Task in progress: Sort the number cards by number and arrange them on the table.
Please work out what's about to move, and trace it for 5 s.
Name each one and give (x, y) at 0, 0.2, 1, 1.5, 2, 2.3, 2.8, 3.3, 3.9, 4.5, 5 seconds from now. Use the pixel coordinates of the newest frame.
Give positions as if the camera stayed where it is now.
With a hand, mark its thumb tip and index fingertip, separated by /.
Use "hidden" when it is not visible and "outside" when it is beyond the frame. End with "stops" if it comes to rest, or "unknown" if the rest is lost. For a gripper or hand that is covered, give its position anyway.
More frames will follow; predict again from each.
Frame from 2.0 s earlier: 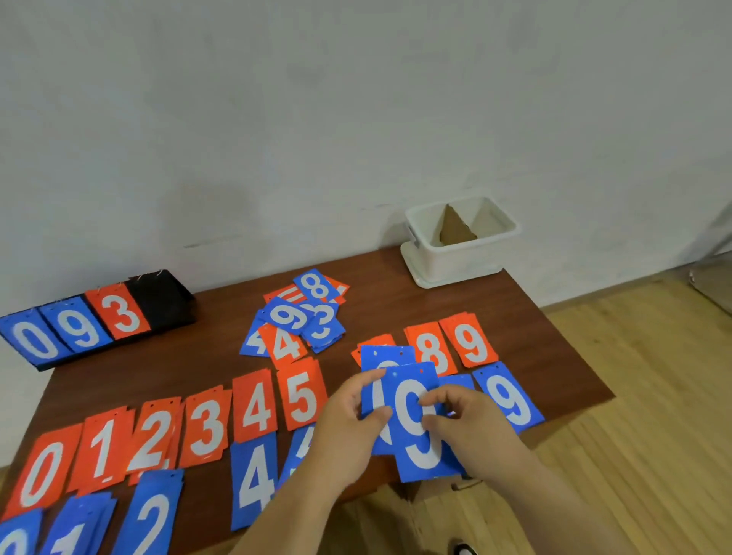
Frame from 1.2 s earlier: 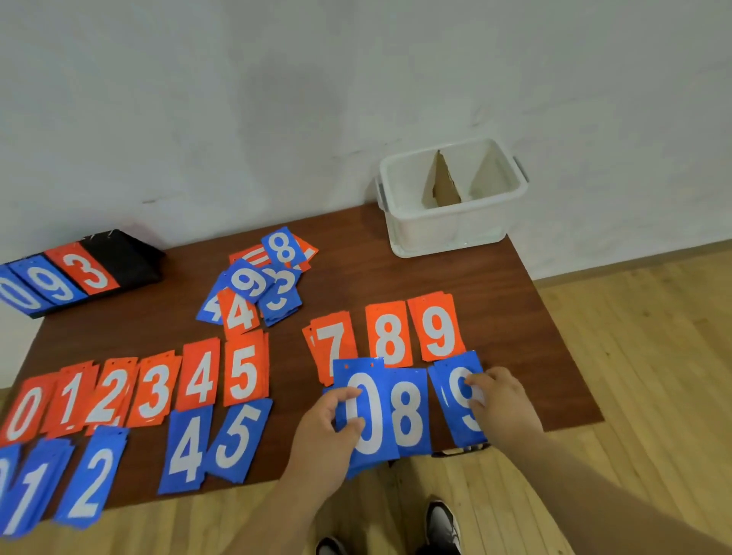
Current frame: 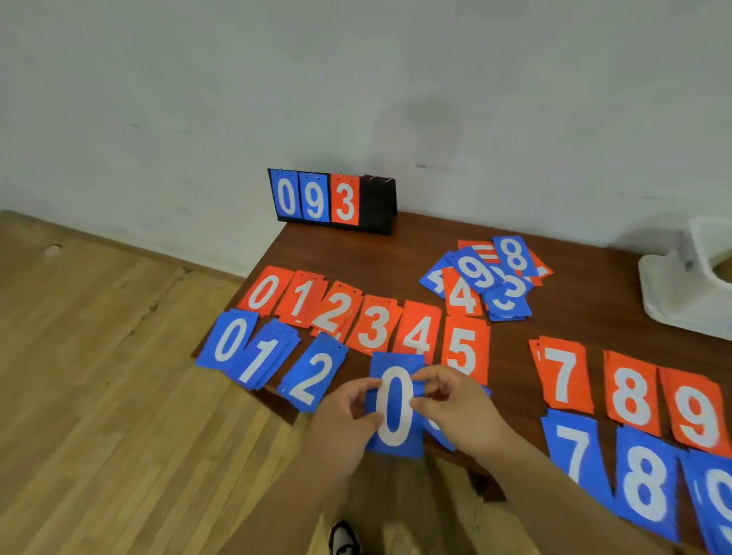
blue 0 card: (396, 405) (337, 394) (256, 355) (237, 354) (235, 350) (222, 339) stops
blue 4 card: (437, 278) (437, 278) (437, 278) (437, 278) (437, 278) (437, 278) (437, 278) (437, 278) (439, 276) (443, 266) (562, 411)
blue 9 card: (474, 270) (474, 270) (474, 270) (474, 270) (474, 270) (474, 270) (474, 270) (474, 270) (473, 274) (526, 278) (696, 433)
left hand: (381, 417)/(383, 384) (310, 403)/(313, 372) (228, 345)/(229, 324) (209, 332)/(218, 324) (215, 329)/(223, 315) (271, 329)/(276, 311) (405, 347)/(402, 319) (437, 286)/(428, 265) (442, 275)/(443, 264) (447, 264)/(448, 244) (591, 420)/(589, 391)
right hand: (411, 402)/(411, 382) (344, 383)/(343, 366) (261, 336)/(256, 325) (233, 332)/(237, 321) (242, 327)/(254, 317) (322, 347)/(342, 333) (492, 383)/(510, 372) (500, 316)/(510, 308) (477, 281)/(486, 272) (537, 285)/(538, 273) outside

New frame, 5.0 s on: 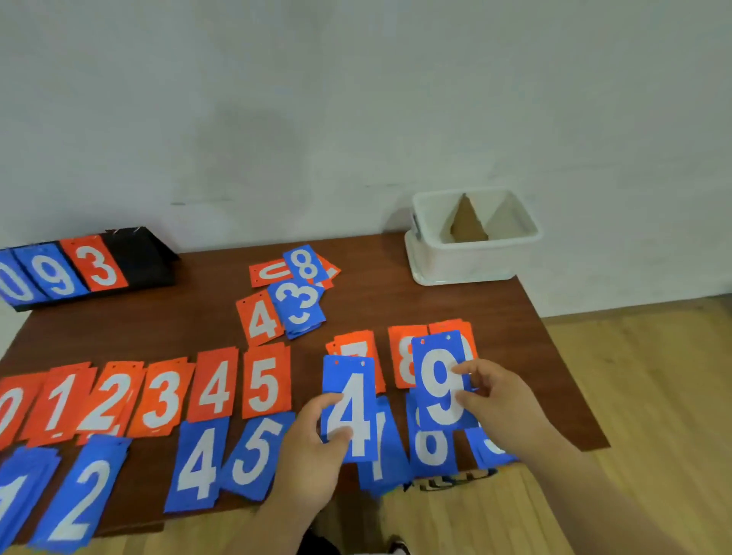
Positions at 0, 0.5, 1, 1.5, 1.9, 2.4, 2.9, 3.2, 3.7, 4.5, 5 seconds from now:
blue 4 card: (350, 409) (405, 425) (379, 417) (233, 435) (206, 466) (215, 465) (219, 455) stops
blue 9 card: (443, 381) (497, 425) (497, 416) stops
red 4 card: (261, 318) (261, 318) (261, 318) (261, 318) (261, 318) (261, 318) (261, 318) (269, 319) (270, 319) (252, 289) (127, 370)
red 2 card: hidden hidden hidden hidden hidden hidden hidden hidden hidden (387, 257) (286, 311)
blue 8 card: (305, 264) (305, 264) (305, 264) (305, 264) (305, 264) (305, 264) (305, 264) (305, 264) (326, 260) (366, 272) (366, 272)
left hand: (349, 417)/(342, 390) (405, 434)/(402, 410) (381, 427)/(374, 400) (218, 457)/(207, 436) (167, 479)/(168, 456) (172, 449)/(176, 424) (218, 339)/(210, 318) (268, 310)/(244, 289) (272, 312)/(253, 287) (248, 277)/(242, 259) (123, 359)/(114, 331)
right hand: (462, 394)/(454, 376) (522, 432)/(515, 414) (434, 405)/(431, 392) (244, 421)/(234, 413) (204, 452)/(201, 441) (213, 430)/(219, 417) (293, 330)/(300, 320) (318, 279)/(329, 272) (332, 271)/(341, 265) (403, 269)/(400, 264) (308, 332)/(303, 312)

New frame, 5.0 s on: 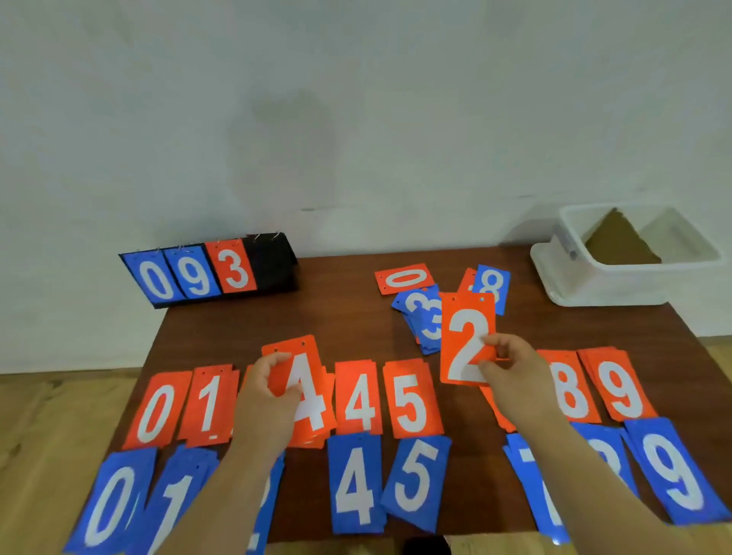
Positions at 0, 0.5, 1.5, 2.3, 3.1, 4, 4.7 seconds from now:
red 4 card: (299, 388) (198, 508) (139, 523) (161, 513) (304, 508) (355, 392) (353, 395)
red 2 card: (468, 338) (389, 428) (333, 437) (299, 408) stops
left hand: (298, 378)/(289, 348) (194, 488)/(175, 460) (129, 508)/(112, 478) (154, 497)/(133, 466) (280, 517)/(277, 478) (337, 396)/(337, 371) (274, 419)/(264, 400)
right hand: (486, 361)/(483, 338) (401, 446)/(395, 431) (340, 453)/(336, 427) (296, 417)/(306, 394) (322, 511)/(322, 498) (376, 392)/(369, 382) (346, 392)/(347, 373)

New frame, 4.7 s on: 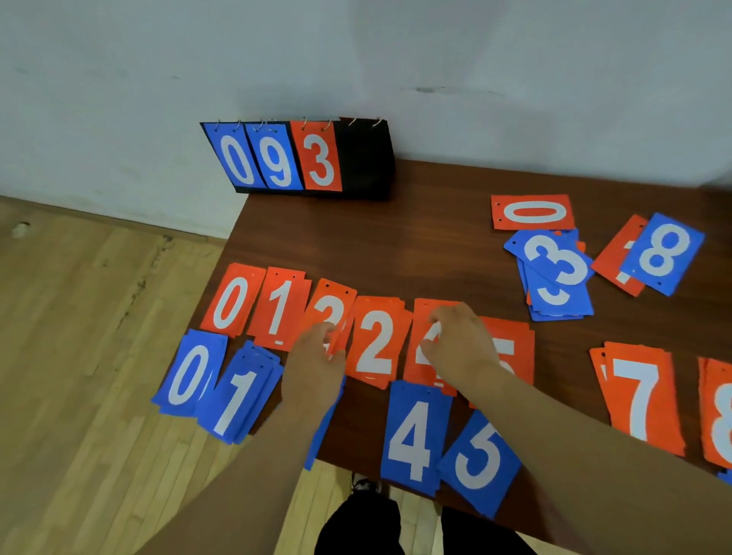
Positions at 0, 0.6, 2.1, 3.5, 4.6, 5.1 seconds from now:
red 2 card: (376, 340) (369, 336) (312, 325) stops
blue 3 card: (552, 259) (552, 259) (552, 259) (447, 257) (472, 302) (372, 347)
blue 3 card: (556, 295) (556, 295) (556, 295) (457, 292) (447, 359) (363, 431)
blue 3 card: hidden hidden hidden (573, 272) (608, 319) (428, 371)
left hand: (341, 345)/(334, 321) (320, 346)/(323, 311) (533, 272)/(505, 245) (444, 247)/(418, 216) (464, 282)/(449, 252) (371, 336)/(361, 296)
right hand: (425, 338)/(430, 315) (384, 312)/(387, 298) (630, 298)/(646, 295) (576, 280)/(602, 258) (605, 328)/(619, 304) (434, 380)/(444, 349)

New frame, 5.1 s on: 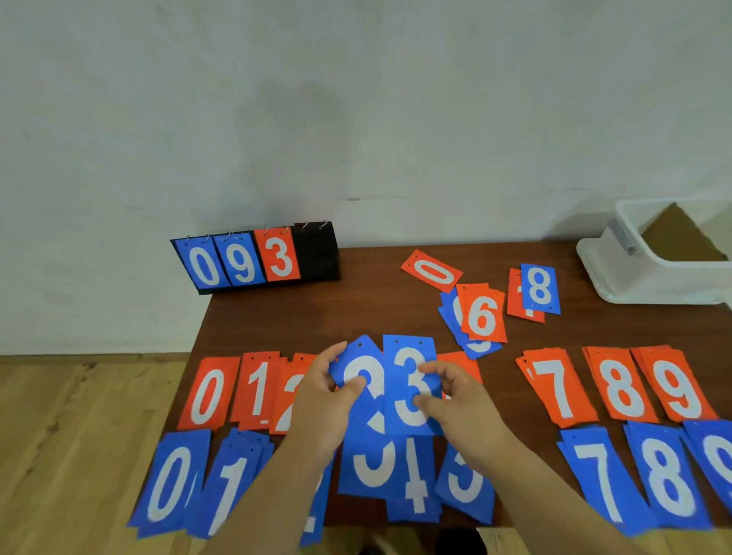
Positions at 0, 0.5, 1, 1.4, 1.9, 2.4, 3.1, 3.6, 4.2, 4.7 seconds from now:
blue 3 card: (364, 383) (306, 431) (287, 433) (185, 516) (220, 522) (276, 492) (356, 465) (363, 486) hidden hidden
blue 3 card: (371, 460) (297, 495) (278, 490) outside outside outside (263, 493) (324, 479) (359, 483) (357, 475)
blue 3 card: (412, 385) (399, 413) (428, 450) (308, 475) (351, 479) (342, 451) hidden hidden hidden hidden
left hand: (361, 374)/(347, 345) (296, 408)/(291, 374) (279, 406)/(271, 375) (172, 499)/(159, 465) (209, 500)/(200, 466) (270, 470)/(262, 434) (241, 490)/(245, 463) (302, 473)/(307, 450) (354, 457)/(344, 432) (406, 389)/(389, 356)
right hand: (416, 395)/(418, 369) (415, 422)/(410, 392) (438, 443)/(436, 423) (326, 468)/(318, 456) (362, 481)/(361, 455) (287, 489)/(297, 470) (369, 461)/(372, 453) (375, 476)/(381, 463) (441, 456)/(437, 445) (513, 398)/(513, 385)

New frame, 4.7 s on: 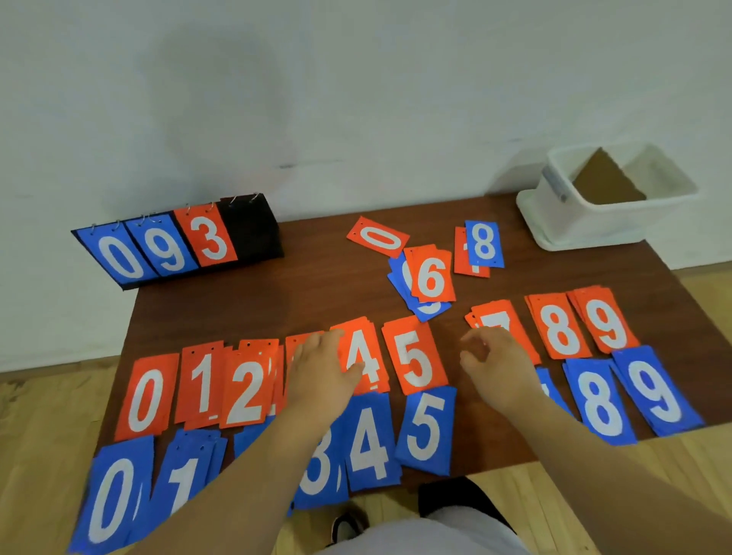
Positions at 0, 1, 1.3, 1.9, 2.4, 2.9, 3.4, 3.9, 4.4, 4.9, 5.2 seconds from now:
blue 8 card: (485, 244) (490, 239) (509, 231) (434, 345) (405, 382) (546, 379) (677, 370) (596, 406) (596, 386) stops
red 6 card: (432, 276) (437, 273) (429, 256) (416, 295) (386, 335) (520, 341) (590, 354) (526, 387) (517, 390) (464, 345) (462, 351)
left hand: (361, 357)/(341, 327) (440, 281)/(411, 255) (431, 257)/(408, 236) (416, 337)/(414, 308) (397, 391)/(388, 360) (511, 356)/(530, 339) (584, 343)/(588, 324) (526, 379)/(518, 360) (512, 383)/(509, 365) (450, 331)/(448, 319) (409, 306)/(402, 294)
right hand: (464, 351)/(463, 338) (482, 258)/(494, 246) (517, 248)/(521, 233) (446, 323)/(428, 304) (416, 386)/(423, 367) (566, 380)/(569, 364) (707, 367)/(687, 350) (611, 393)/(587, 374) (554, 367)/(549, 358) (480, 333)/(473, 326) (472, 328)/(472, 320)

